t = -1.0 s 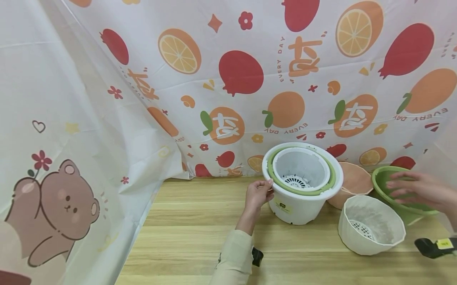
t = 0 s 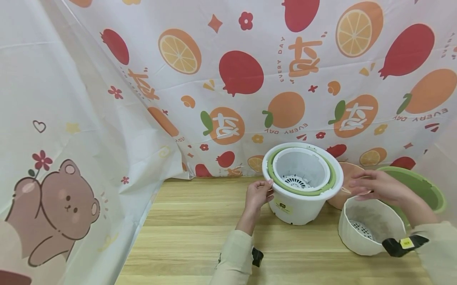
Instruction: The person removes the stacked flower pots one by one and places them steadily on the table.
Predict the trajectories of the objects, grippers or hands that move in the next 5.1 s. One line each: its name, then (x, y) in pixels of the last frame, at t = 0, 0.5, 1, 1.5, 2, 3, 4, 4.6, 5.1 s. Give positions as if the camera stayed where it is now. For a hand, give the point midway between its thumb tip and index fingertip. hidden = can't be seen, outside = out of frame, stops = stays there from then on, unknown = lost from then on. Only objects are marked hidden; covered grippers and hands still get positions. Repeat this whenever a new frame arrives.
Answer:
left hand: (260, 183) (260, 183) (260, 183) (260, 183) (260, 183) (260, 183) (254, 180) (253, 177) (256, 172)
right hand: (342, 181) (330, 180) (325, 180) (324, 181) stops

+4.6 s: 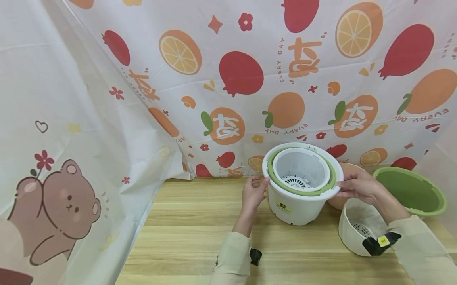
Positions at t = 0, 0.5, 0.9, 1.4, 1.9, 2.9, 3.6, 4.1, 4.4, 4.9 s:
left hand: (253, 177) (256, 172) (259, 169) (262, 167) (266, 167) (270, 183) stops

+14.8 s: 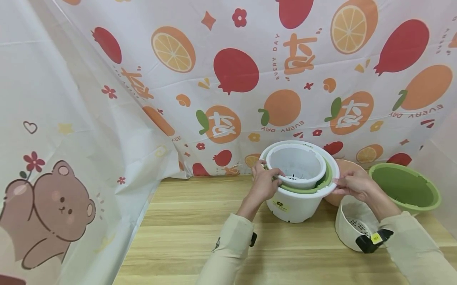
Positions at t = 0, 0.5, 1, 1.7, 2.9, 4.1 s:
left hand: (271, 180) (272, 181) (269, 180) (265, 167) (267, 170) (262, 170)

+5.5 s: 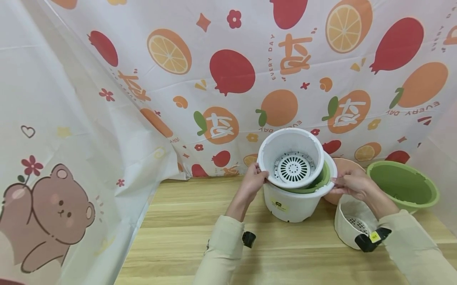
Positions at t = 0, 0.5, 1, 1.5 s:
small white perforated flower pot: (291, 160) (289, 157) (287, 155) (285, 152)
left hand: (255, 169) (253, 167) (249, 164) (243, 162)

